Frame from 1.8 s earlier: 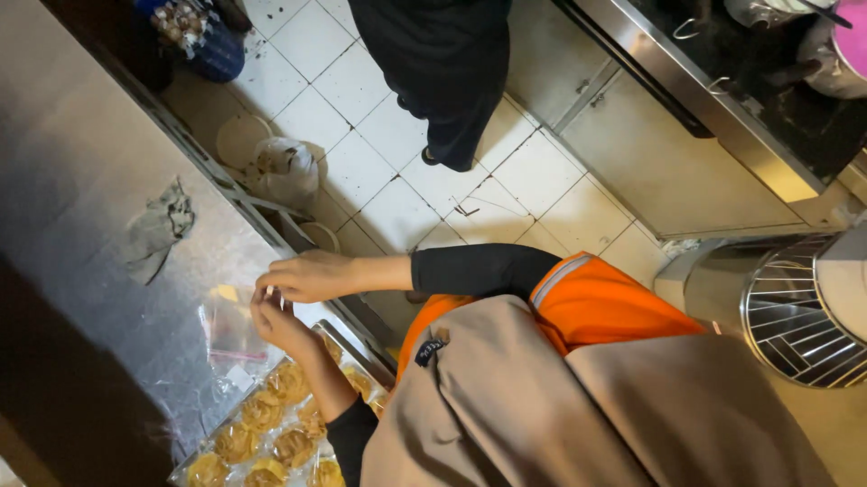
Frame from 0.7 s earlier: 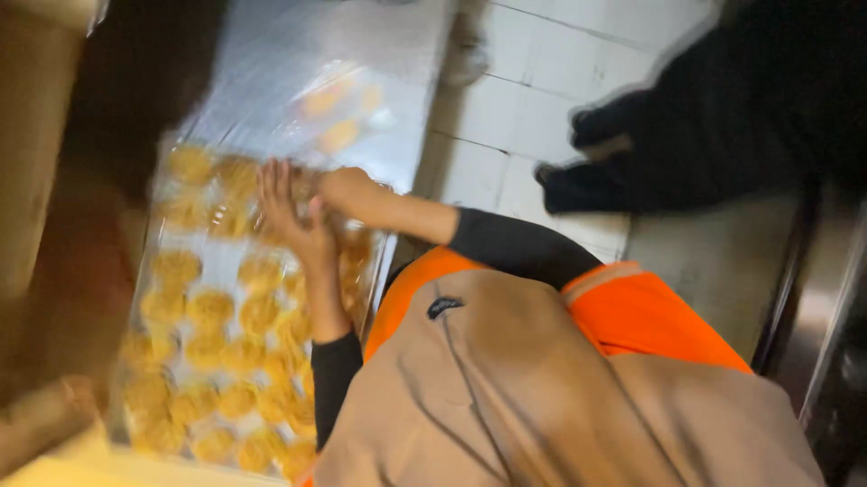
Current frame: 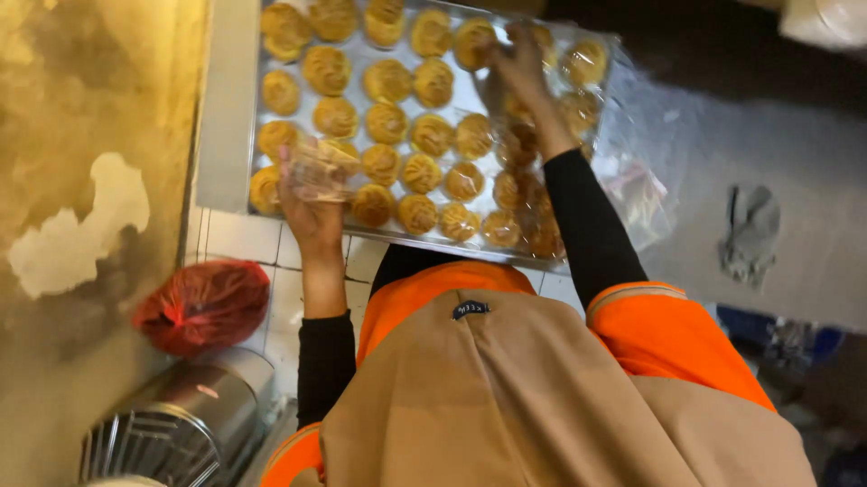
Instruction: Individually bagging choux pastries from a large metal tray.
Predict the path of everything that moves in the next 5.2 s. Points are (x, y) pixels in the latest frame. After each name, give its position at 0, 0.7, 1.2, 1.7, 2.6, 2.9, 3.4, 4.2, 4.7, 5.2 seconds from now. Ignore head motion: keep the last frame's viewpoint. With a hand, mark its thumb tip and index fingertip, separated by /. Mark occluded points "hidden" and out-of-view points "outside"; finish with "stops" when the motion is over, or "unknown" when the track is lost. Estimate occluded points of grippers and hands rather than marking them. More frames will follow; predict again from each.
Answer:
swirled choux pastry: (474, 43) (438, 181) (415, 188) (427, 176) (449, 237) (450, 230) (451, 225) (467, 212) (438, 195) (459, 135)
small clear plastic bag: (322, 168) (371, 162) (364, 178) (441, 174) (458, 224) (458, 221) (457, 218) (473, 209) (439, 192) (459, 135)
left hand: (285, 171)/(283, 144) (334, 149)/(334, 115) (353, 164)/(351, 152) (420, 166)/(447, 159) (452, 217)/(459, 215) (456, 227)/(448, 226) (440, 210)/(440, 211) (452, 181)/(451, 182) (423, 171)/(405, 175) (381, 164)/(389, 155)
right hand: (490, 48)/(507, 27) (451, 195)/(455, 149) (446, 217)/(463, 201) (438, 218)/(478, 191) (470, 215)/(469, 210) (471, 216)/(470, 210) (483, 210)/(485, 213) (515, 201)/(531, 197) (453, 197)/(457, 193) (486, 114)/(479, 104)

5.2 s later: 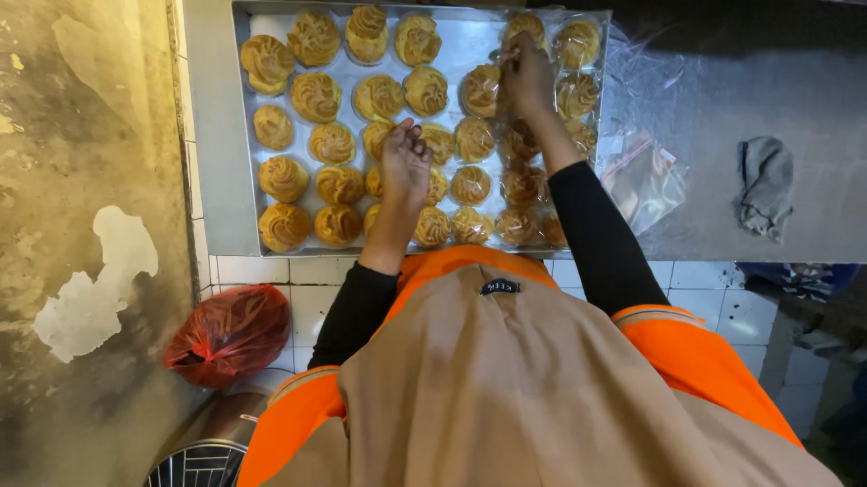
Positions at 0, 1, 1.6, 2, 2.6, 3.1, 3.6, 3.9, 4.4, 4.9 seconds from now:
swirled choux pastry: (484, 91) (455, 64) stops
small clear plastic bag: (484, 91) (455, 64) stops
small clear plastic bag: hidden hidden hidden hidden (622, 154) (600, 147) (523, 134) (496, 122) (453, 106) (294, 96)
left hand: (400, 132)/(407, 121) (436, 113)/(446, 91) (426, 110)/(437, 94) (425, 113)/(434, 100) (460, 116)/(468, 104) (578, 145)/(555, 113) (512, 118)/(531, 106) (479, 121)/(505, 104) (425, 103)/(386, 53) (265, 93)/(271, 77)
right hand: (513, 64)/(505, 53) (633, 38)/(639, 27) (756, 80)/(730, 62) unknown

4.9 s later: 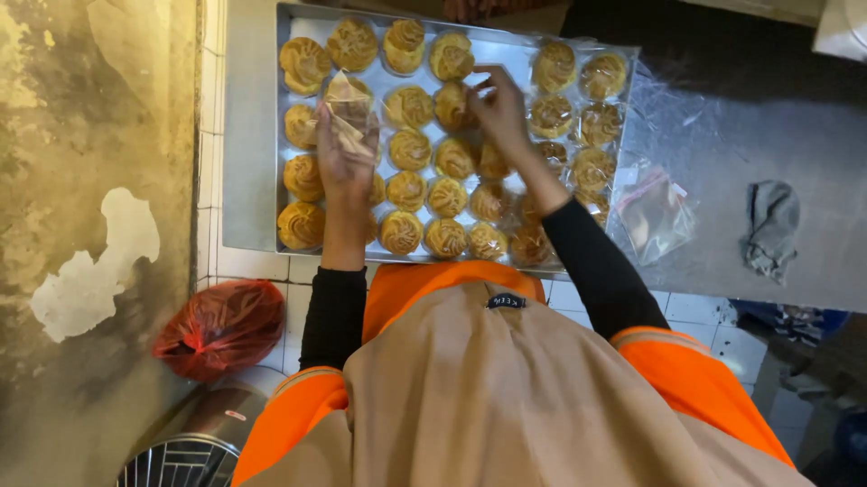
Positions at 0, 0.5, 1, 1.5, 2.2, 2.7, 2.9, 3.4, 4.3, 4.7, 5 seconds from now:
swirled choux pastry: (451, 55) (449, 54) (458, 128) (465, 101) (504, 142) (544, 192) (556, 158) (550, 195) (548, 177) (521, 158) (491, 154)
small clear plastic bag: (351, 115) (356, 123) (399, 110) (451, 98) (511, 131) (544, 182) (555, 156) (551, 183) (550, 175) (522, 155) (491, 154)
left hand: (325, 110)/(331, 96) (331, 118)/(328, 98) (386, 104)/(388, 67) (460, 125)/(432, 76) (423, 125)/(430, 102) (558, 168)/(569, 153) (559, 163)/(566, 129) (564, 175)/(568, 165) (509, 158)/(508, 118) (484, 127)/(484, 132) (461, 130)/(450, 126)
right hand: (462, 94)/(469, 72) (448, 79)/(463, 46) (463, 157)/(473, 106) (480, 142)/(496, 111) (535, 127)/(531, 126) (560, 162)/(556, 171) (561, 162)/(563, 161) (558, 166)/(559, 166) (595, 166)/(590, 160) (569, 154)/(564, 141) (517, 160)/(519, 156)

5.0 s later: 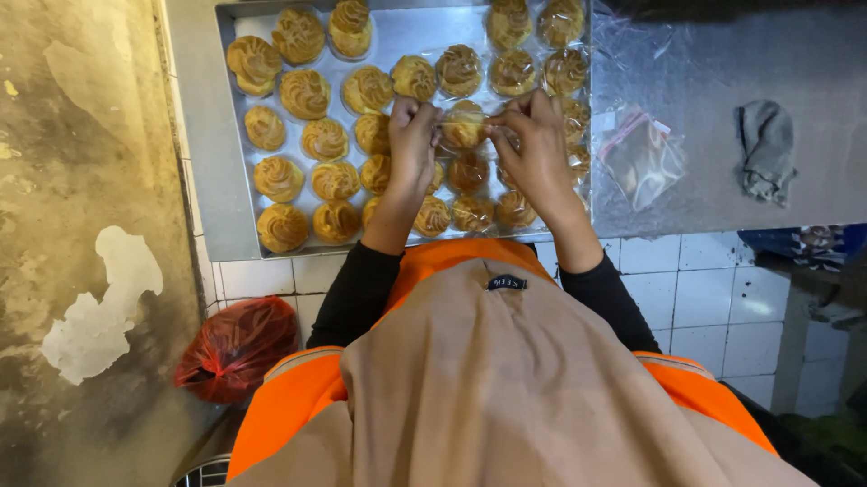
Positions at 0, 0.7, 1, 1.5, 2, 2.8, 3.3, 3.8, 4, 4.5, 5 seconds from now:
swirled choux pastry: (463, 127) (460, 33) (448, 28) (427, 29) stops
swirled choux pastry: (413, 78) (413, 78) (413, 78) (413, 78) (413, 78) (413, 78) (413, 78) (413, 78) (413, 78) (383, 91) (383, 93)
small clear plastic bag: (463, 127) (460, 33) (448, 28) (427, 29) stops
small clear plastic bag: hidden hidden hidden hidden hidden (607, 148) (501, 135) (456, 129) (417, 118) (285, 132) (321, 121)
left hand: (430, 108)/(418, 106) (379, 115)/(386, 102) (404, 103)/(410, 88) (460, 113)/(462, 95) (380, 117)/(389, 102) (448, 129)/(454, 115) (496, 131)/(510, 121) (459, 148)/(458, 117) (421, 135)/(390, 91) (252, 126)/(245, 104) (278, 117)/(273, 92)
right hand: (488, 128)/(490, 124) (483, 7)/outside (463, 12)/outside (487, 106)/(483, 95) (634, 43)/(644, 22) (615, 153)/(613, 156) (500, 154)/(505, 138) (453, 160)/(456, 152) (447, 148)/(435, 110) (390, 112)/(370, 87) (392, 118)/(392, 75)

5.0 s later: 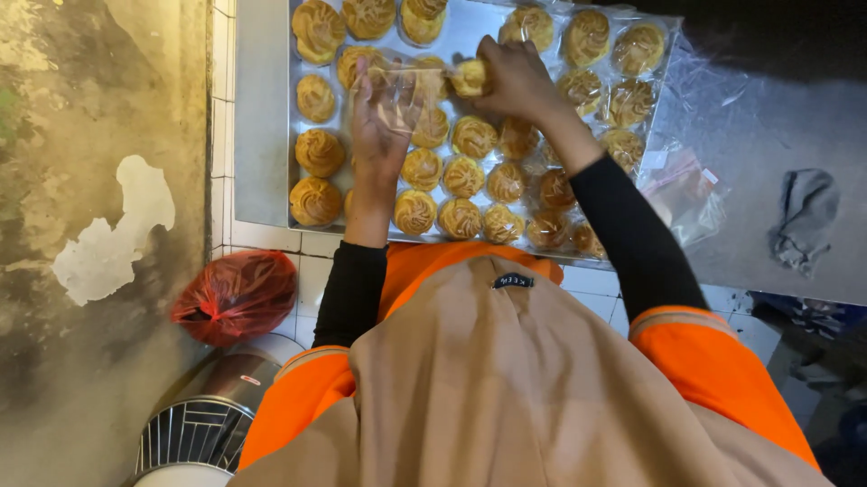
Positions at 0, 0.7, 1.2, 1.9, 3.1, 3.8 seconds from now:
swirled choux pastry: (470, 78) (483, 115) (485, 93) (460, 70) (529, 104) (609, 134)
small clear plastic bag: (404, 95) (433, 88) (453, 81) (459, 73) (536, 100) (615, 135)
left hand: (367, 83)/(363, 56) (408, 63)/(412, 23) (464, 84)/(423, 21) (477, 105)/(470, 77) (437, 90)/(460, 64) (595, 153)/(578, 150)
right hand: (471, 104)/(482, 62) (502, 129)/(501, 101) (500, 120)/(513, 105) (515, 125)/(491, 89) (552, 112)/(547, 114) (601, 139)/(613, 137)

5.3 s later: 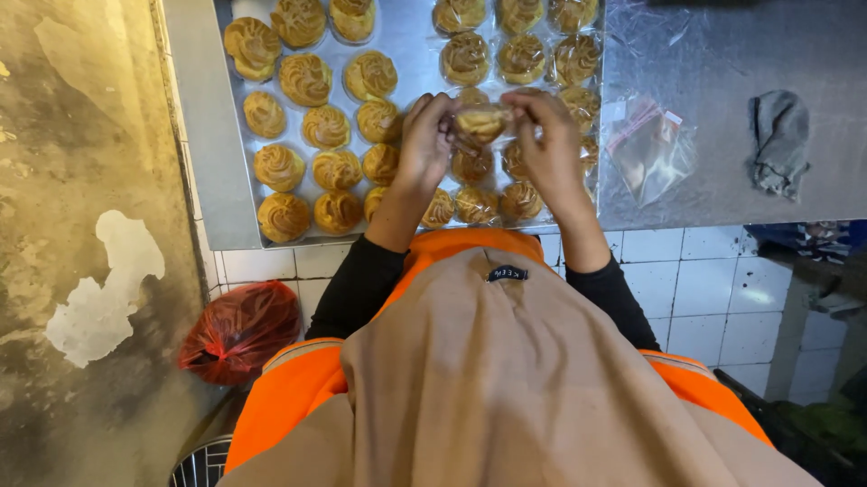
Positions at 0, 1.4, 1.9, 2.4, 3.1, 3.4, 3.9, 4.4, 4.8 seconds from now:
swirled choux pastry: (480, 122) outside outside outside outside outside hidden hidden hidden
small clear plastic bag: (480, 122) outside outside outside outside outside hidden hidden hidden
small clear plastic bag: hidden hidden hidden hidden (626, 131) (613, 149) (540, 119) (391, 112) (308, 116)
left hand: (451, 100)/(444, 108) (438, 77)/(437, 71) (429, 101)/(432, 74) (366, 120)/(369, 103) (592, 155)/(575, 123) (596, 122)/(607, 121) (537, 110)/(540, 94) (372, 156)/(351, 125) (283, 124)/(289, 101)
right hand: (514, 122)/(505, 97) (438, 85)/(437, 77) (528, 55)/(530, 54) unknown

